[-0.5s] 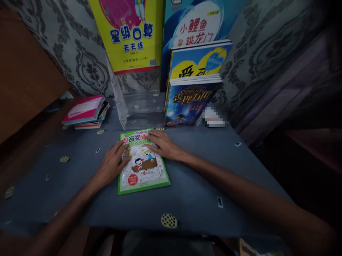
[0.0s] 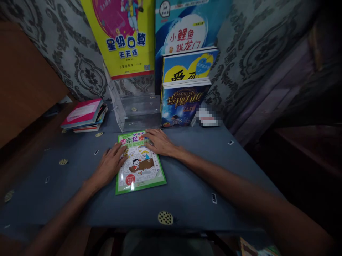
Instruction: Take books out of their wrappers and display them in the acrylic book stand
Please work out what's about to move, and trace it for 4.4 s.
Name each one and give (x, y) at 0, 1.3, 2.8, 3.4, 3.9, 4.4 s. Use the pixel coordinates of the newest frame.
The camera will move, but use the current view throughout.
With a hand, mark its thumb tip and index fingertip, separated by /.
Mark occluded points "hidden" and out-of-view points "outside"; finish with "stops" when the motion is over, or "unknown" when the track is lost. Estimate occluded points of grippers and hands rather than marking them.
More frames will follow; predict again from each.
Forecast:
green children's picture puzzle book: (138, 159) (121, 161) (114, 166) (117, 158) (119, 155) (120, 154)
left hand: (125, 156)/(126, 148) (143, 160)/(141, 157) (131, 160)/(133, 154) (116, 192)/(122, 168) (124, 184)/(130, 171) (122, 183)/(130, 172)
right hand: (144, 144)/(142, 136) (150, 142)/(145, 142) (135, 144)/(131, 137) (138, 145)/(133, 144) (135, 161)/(129, 163) (137, 163)/(133, 169)

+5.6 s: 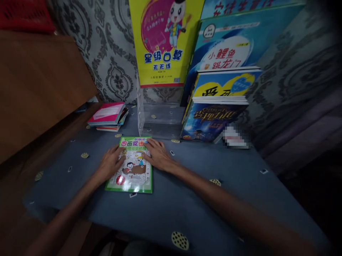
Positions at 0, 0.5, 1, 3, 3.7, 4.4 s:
green children's picture puzzle book: (132, 162) (132, 164) (130, 162) (150, 97) (159, 61) (158, 66)
left hand: (124, 156)/(126, 149) (119, 146)/(118, 142) (119, 150)/(121, 141) unknown
right hand: (141, 155)/(142, 145) (143, 166)/(141, 155) (147, 163)/(153, 145) (175, 108)/(172, 115) (198, 62)/(192, 65) (189, 66)/(183, 67)

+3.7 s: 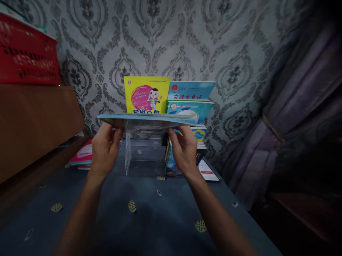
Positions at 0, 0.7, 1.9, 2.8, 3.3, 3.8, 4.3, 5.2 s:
left hand: (122, 128)/(123, 129) (127, 124)/(127, 122) (127, 123)/(128, 125) (127, 121)/(129, 122) (128, 119)/(128, 122) (127, 120)/(128, 120) (127, 120)/(128, 120) (127, 121)/(127, 123)
right hand: (170, 130)/(167, 130) (165, 126)/(162, 126) (157, 131)/(163, 114) (149, 134)/(149, 120) (150, 134)/(147, 122) (152, 134)/(149, 122) (152, 136)/(150, 123) (152, 137)/(149, 125)

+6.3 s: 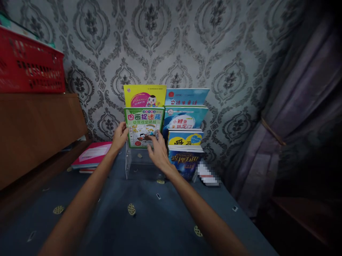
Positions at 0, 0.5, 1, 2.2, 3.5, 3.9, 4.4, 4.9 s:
pink book with white text panel: (94, 153) (94, 153) (94, 153) (94, 153) (93, 156) (91, 179) (104, 228) (123, 230)
left hand: (129, 127)/(130, 125) (130, 126)/(131, 125) (128, 127)/(129, 124) (125, 131)/(126, 127) (92, 170)/(97, 164) (97, 194)/(101, 190) outside outside/(99, 249)
right hand: (149, 144)/(147, 136) (150, 146)/(148, 139) (150, 148)/(147, 141) (151, 154)/(148, 148) (138, 204)/(134, 202) (138, 204)/(134, 202) (138, 203)/(131, 201) (145, 220)/(138, 212)

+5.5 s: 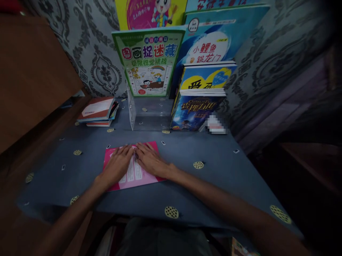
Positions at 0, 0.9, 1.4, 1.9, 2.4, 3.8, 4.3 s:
pink book with white text panel: (133, 165) (134, 164) (134, 164) (140, 162) (140, 161) (141, 163) (144, 162)
left hand: (127, 157)/(135, 151) (114, 157)/(117, 152) (116, 157)/(118, 152) (122, 168)/(119, 170) (148, 144)/(151, 140) (162, 151)/(156, 147) (161, 148)/(157, 150)
right hand: (136, 159)/(132, 149) (151, 157)/(147, 148) (157, 184)/(152, 160) (160, 145)/(156, 146) (162, 142)/(156, 139) (170, 140)/(161, 131) (172, 140)/(163, 131)

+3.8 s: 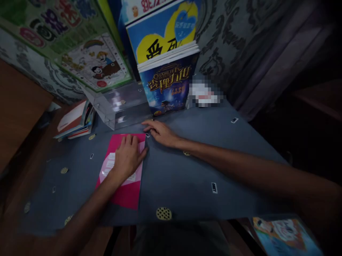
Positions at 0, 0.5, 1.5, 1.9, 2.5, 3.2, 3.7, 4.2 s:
pink book with white text panel: (122, 168) (124, 166) (124, 167) (123, 168) (119, 157) stops
left hand: (145, 147)/(139, 143) (142, 144)/(140, 147) (141, 152)/(141, 147) (128, 204)/(130, 174) (129, 186)/(131, 170) (126, 186)/(132, 177) stops
right hand: (152, 131)/(139, 124) (154, 131)/(141, 123) (152, 136)/(142, 136) (148, 141)/(143, 142) (140, 133)/(132, 134) (140, 169)/(130, 171) (139, 171)/(130, 175) (141, 188)/(138, 193)

